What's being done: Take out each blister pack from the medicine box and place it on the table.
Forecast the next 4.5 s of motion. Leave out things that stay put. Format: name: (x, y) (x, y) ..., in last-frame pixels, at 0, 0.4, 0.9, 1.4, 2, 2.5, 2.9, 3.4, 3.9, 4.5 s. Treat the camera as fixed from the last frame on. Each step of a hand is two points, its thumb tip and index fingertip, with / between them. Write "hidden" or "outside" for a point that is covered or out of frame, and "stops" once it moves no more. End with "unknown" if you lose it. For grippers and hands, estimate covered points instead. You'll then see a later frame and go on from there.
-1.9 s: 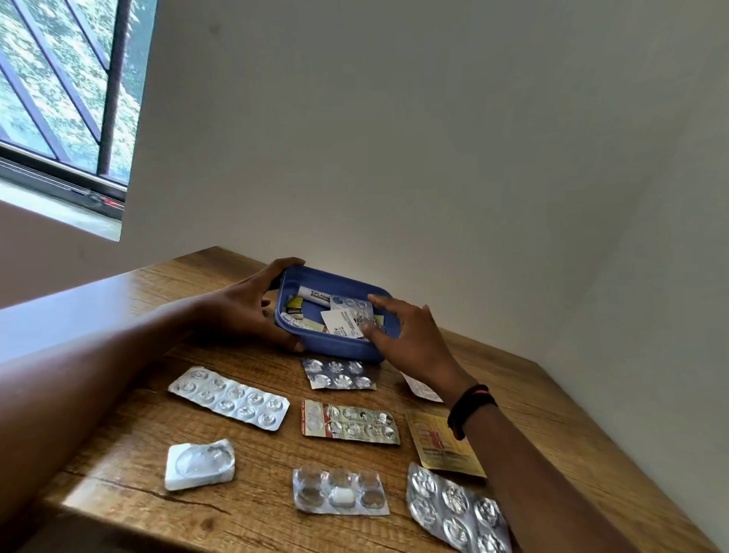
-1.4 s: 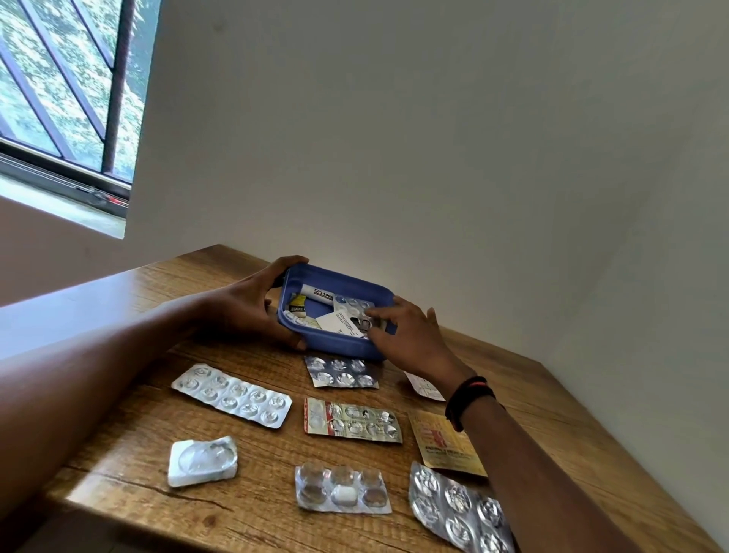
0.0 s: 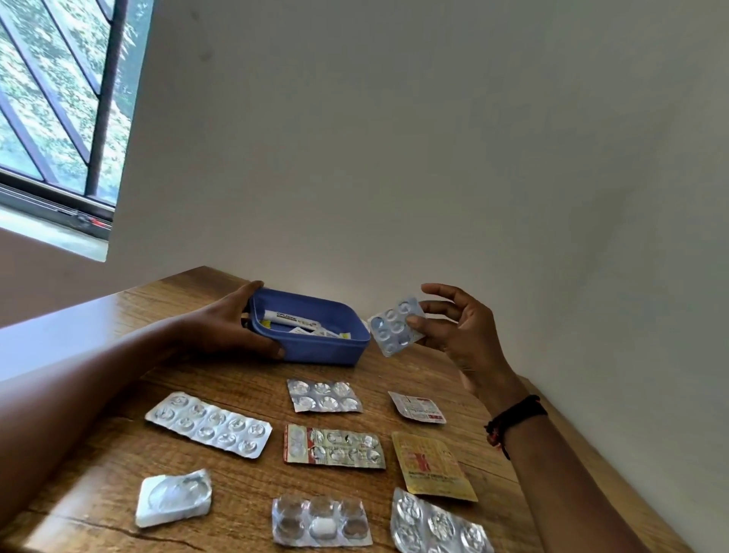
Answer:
blue blister pack with silver back: (396, 326) (408, 325) (439, 393) (504, 488) (485, 476) stops
narrow strip of small pills: hidden hidden hidden hidden hidden hidden hidden (324, 332) (353, 327) (380, 317)
small square white blister pack: (309, 346) (309, 346) (309, 346) (309, 346) (309, 346) (309, 346) (304, 333) (330, 322) (334, 341) (334, 341)
left hand: (281, 353)/(265, 281) (282, 353)/(264, 284) (283, 350)/(265, 285) (282, 349)/(265, 283) (281, 356)/(278, 284) (279, 356)/(283, 279) (278, 356)/(283, 279) (279, 357)/(282, 281) stops
right hand: (409, 319)/(420, 290) (419, 328)/(420, 310) (452, 378)/(443, 366) (480, 450)/(460, 436) (389, 339)/(395, 320) (315, 341)/(326, 331) (313, 345)/(322, 337) (348, 330)/(349, 320) (369, 333)/(380, 315) (396, 320)/(410, 295)

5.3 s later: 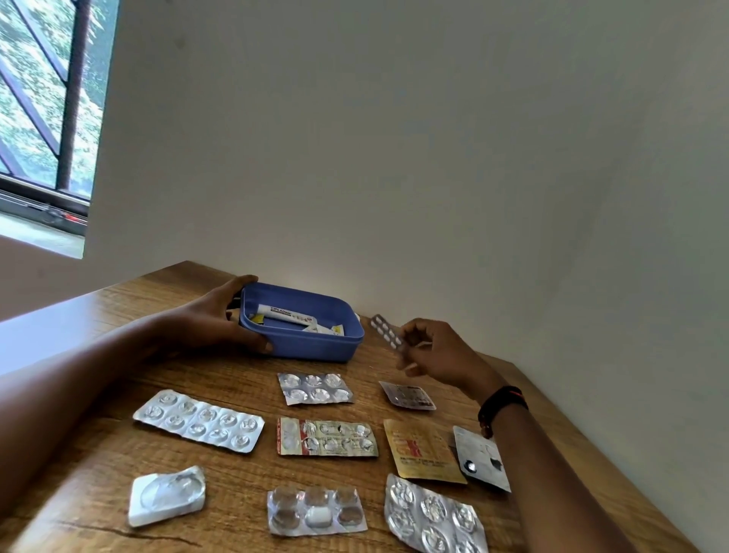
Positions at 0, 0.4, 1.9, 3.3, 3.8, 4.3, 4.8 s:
narrow strip of small pills: (387, 333) (404, 357) hidden (406, 384) stops
small square white blister pack: hidden hidden (323, 333) (383, 285) (393, 292) (363, 364) (363, 364)
right hand: (399, 347)/(394, 340) (418, 374)/(409, 358) (335, 328)/(331, 320) (400, 300)/(401, 294) (393, 296)/(402, 291) (373, 347)/(382, 357) (273, 339)/(284, 344)

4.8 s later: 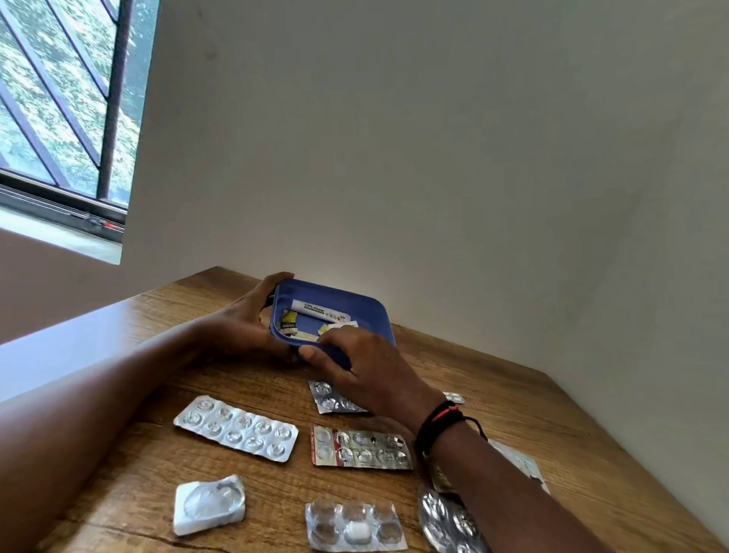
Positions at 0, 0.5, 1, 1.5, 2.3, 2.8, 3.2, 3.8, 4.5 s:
blue plastic medicine box: (331, 318) (333, 325) (332, 326) (333, 331) (326, 329) (326, 330) (314, 322) (320, 323) (329, 332)
small crumpled foil blister pack: hidden hidden hidden (371, 320) (415, 292) (404, 291) (312, 371) (285, 397) (285, 397)
left hand: (295, 354)/(294, 276) (295, 357)/(297, 276) (296, 360)/(299, 279) (297, 359)/(297, 281) (300, 357)/(294, 306) (297, 349)/(287, 299) (297, 350)/(292, 309) (299, 346)/(280, 290) (302, 352)/(292, 303)
right hand: (305, 346)/(315, 352) (313, 370)/(327, 341) (341, 371)/(336, 344) (365, 334)/(366, 319) (423, 306)/(427, 296) (418, 309)/(419, 298) (320, 368)/(325, 351) (294, 377)/(307, 364) (379, 406)/(373, 397)

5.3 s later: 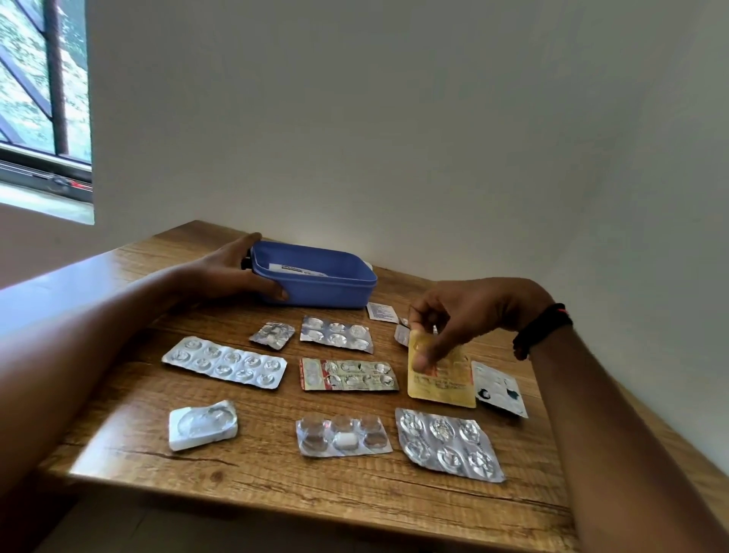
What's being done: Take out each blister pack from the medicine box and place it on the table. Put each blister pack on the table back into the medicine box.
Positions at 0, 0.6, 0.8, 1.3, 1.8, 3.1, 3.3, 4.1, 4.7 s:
yellow pill blister pack with gold back: (441, 369) (404, 261) (384, 239) (368, 240) (400, 258) (515, 312) (527, 317) stops
right hand: (417, 363)/(416, 342) (424, 246)/(417, 238) (421, 259)/(421, 240) (420, 268)/(416, 250) (424, 245)/(417, 238) (462, 296)/(475, 288) (395, 296)/(405, 289) (379, 314)/(386, 300) (382, 310)/(399, 323)

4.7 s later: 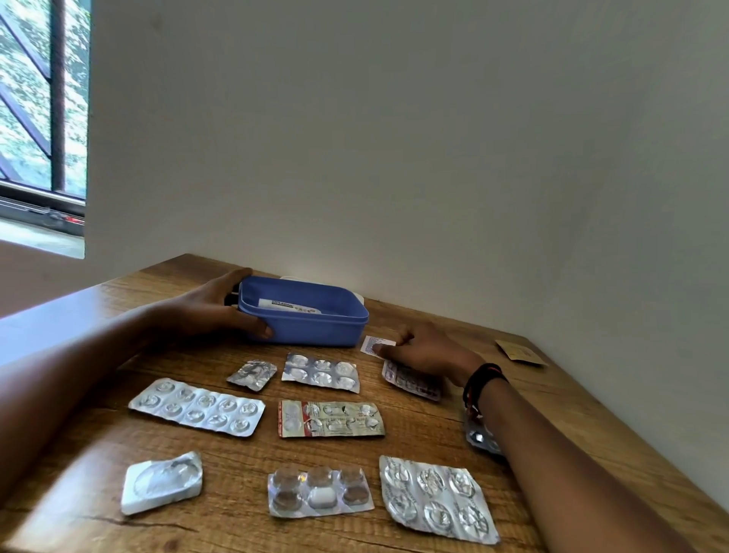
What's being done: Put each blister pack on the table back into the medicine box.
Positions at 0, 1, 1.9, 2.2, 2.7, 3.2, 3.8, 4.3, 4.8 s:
narrow strip of small pills: (416, 362) (416, 362) (416, 362) (416, 362) (416, 362) (416, 362) (416, 362) (416, 327) (396, 276)
small square white blister pack: (377, 347) (393, 346) (398, 290) (380, 288) (358, 277) (359, 317) stops
right hand: (371, 345)/(389, 358) (388, 337)/(410, 342) (403, 291)/(404, 279) (388, 295)/(390, 289) (377, 291)/(376, 280) (367, 294)/(374, 296) (430, 365)/(437, 358) (426, 342)/(432, 335) (417, 286)/(420, 274)

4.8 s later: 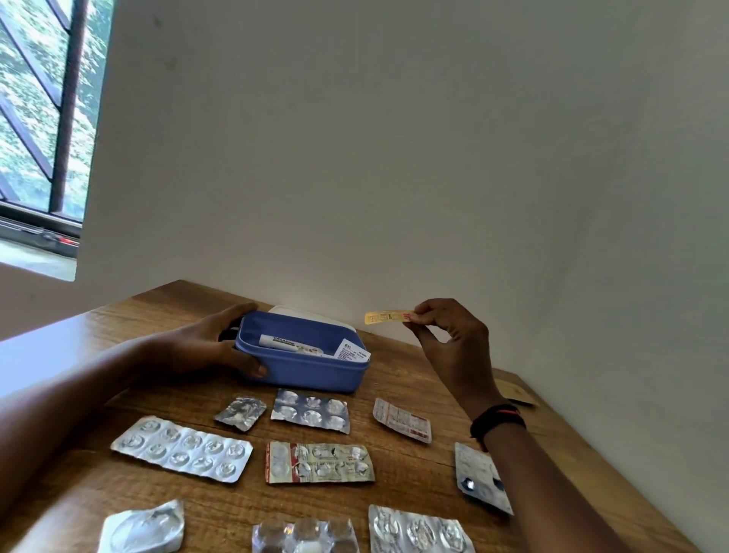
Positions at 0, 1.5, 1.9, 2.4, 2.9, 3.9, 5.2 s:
blue blister pack with silver back: (482, 478) (482, 478) (482, 478) (482, 478) (482, 478) (482, 478) (402, 319)
orange pill blister pack with red-printed back: (402, 420) (400, 416) (407, 363) (406, 332) (388, 304) hidden hidden
right hand: (410, 324)/(413, 312) (382, 415)/(380, 398) (408, 357)/(406, 340) (411, 337)/(410, 330) (396, 325)/(398, 314) (432, 430)/(432, 408) (413, 329)/(416, 318)

